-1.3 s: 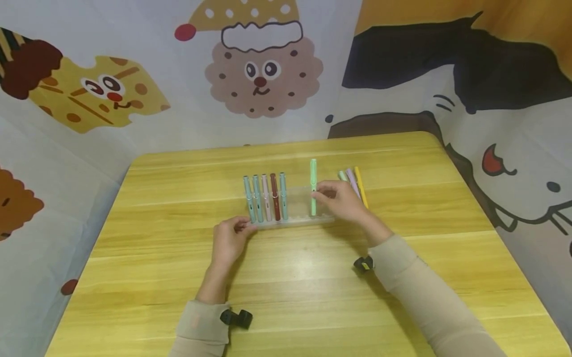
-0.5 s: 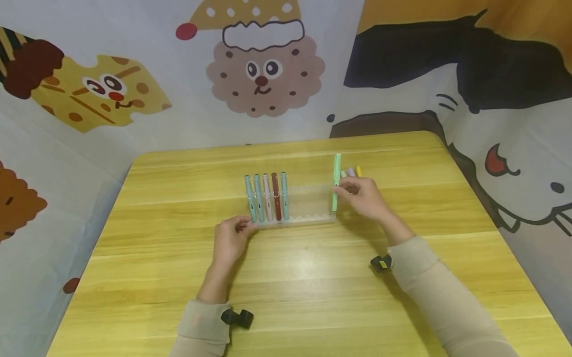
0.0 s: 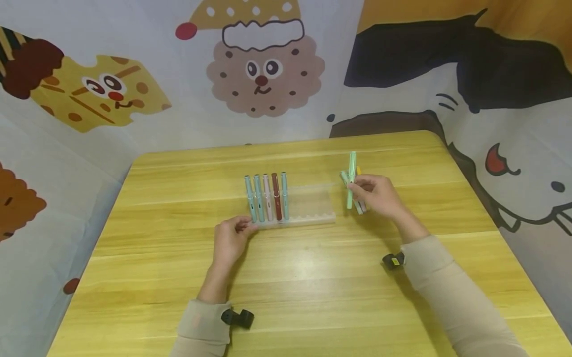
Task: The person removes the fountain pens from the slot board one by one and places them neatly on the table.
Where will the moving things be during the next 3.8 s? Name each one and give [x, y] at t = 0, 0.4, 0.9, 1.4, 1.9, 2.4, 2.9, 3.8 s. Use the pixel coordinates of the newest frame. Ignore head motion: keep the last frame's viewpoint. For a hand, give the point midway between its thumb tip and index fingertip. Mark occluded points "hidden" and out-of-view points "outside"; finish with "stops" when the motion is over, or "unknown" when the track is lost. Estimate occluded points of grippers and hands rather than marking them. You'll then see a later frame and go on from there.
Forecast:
light green fountain pen: [350, 179] [362, 178] [370, 179] [374, 182] [370, 185] [368, 186] [369, 187] hidden
right hand: [351, 186] [362, 184] [371, 184] [375, 186] [372, 189] [371, 190] [371, 190] [352, 177]

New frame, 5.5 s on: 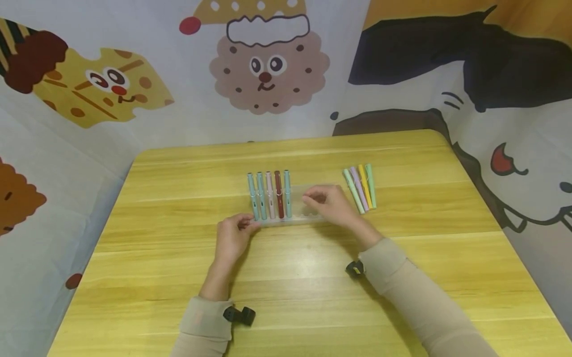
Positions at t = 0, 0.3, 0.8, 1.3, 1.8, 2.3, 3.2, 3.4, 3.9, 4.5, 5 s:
light blue fountain pen: [288, 193] [288, 193] [288, 193] [288, 193] [290, 191] [295, 189] [314, 184] [318, 183] [326, 182] [342, 179] [354, 178]
right hand: [304, 200] [298, 201] [290, 203] [289, 205] [290, 200] [295, 196] [314, 192] [318, 190] [327, 189] [342, 186] [354, 185]

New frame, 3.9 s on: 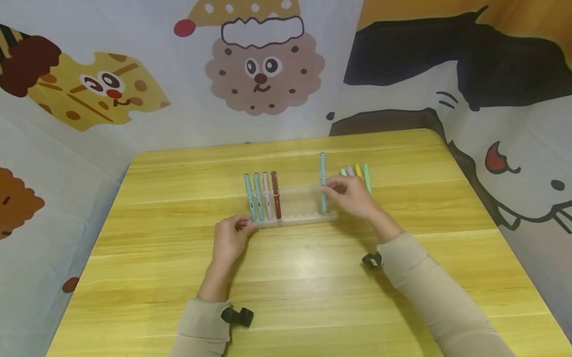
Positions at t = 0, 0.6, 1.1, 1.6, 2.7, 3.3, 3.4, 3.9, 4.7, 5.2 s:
light blue fountain pen: [323, 182] [338, 179] [350, 178] [364, 177] [379, 180] [376, 183] stops
right hand: [324, 189] [339, 186] [350, 185] [363, 182] [380, 184] [377, 186] [377, 187] [377, 188] [353, 174] [331, 178]

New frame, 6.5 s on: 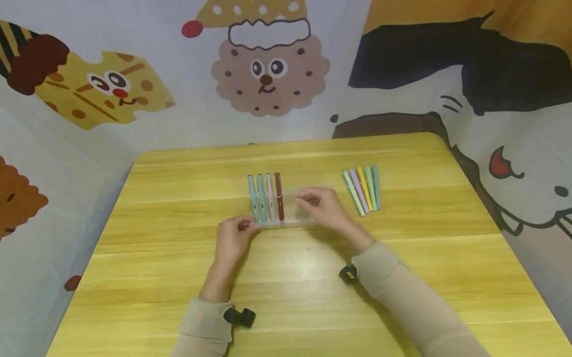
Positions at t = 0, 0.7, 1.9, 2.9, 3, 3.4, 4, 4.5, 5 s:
dark red fountain pen: [280, 196] [280, 196] [283, 193] [303, 187] [305, 187] [314, 185] [330, 181] [344, 179] [354, 179]
right hand: [298, 201] [286, 203] [282, 201] [302, 195] [305, 194] [314, 192] [330, 187] [343, 186] [355, 185]

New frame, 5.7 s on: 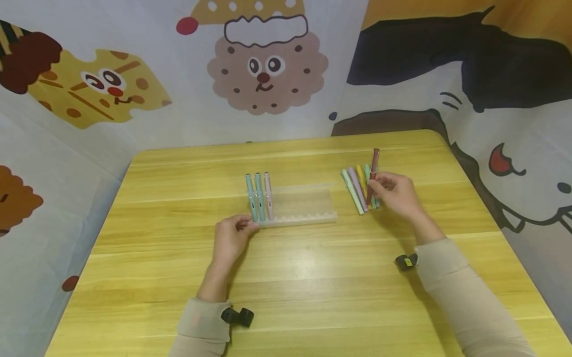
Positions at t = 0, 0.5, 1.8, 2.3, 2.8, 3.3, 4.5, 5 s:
dark red fountain pen: [373, 177] [383, 175] [385, 182] [383, 185] stops
right hand: [373, 182] [382, 181] [385, 187] [385, 187] [385, 188] [385, 185] [341, 179] [319, 187]

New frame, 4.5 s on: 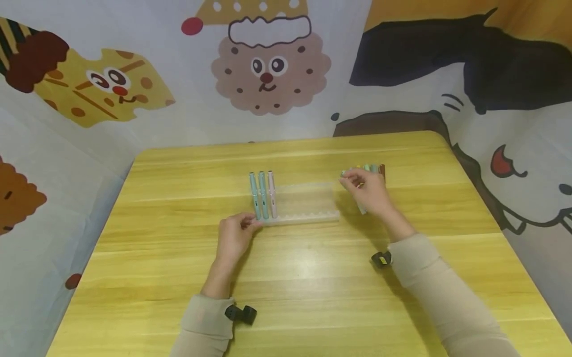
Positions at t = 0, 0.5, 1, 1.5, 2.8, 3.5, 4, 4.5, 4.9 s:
pale pink fountain pen: [273, 194] [273, 194] [273, 194] [273, 194] [273, 193] [278, 189] [290, 187] [306, 188] [317, 188]
right hand: [343, 179] [321, 187] [304, 195] [292, 199] [274, 204] [278, 195] [290, 195] [305, 196] [317, 194]

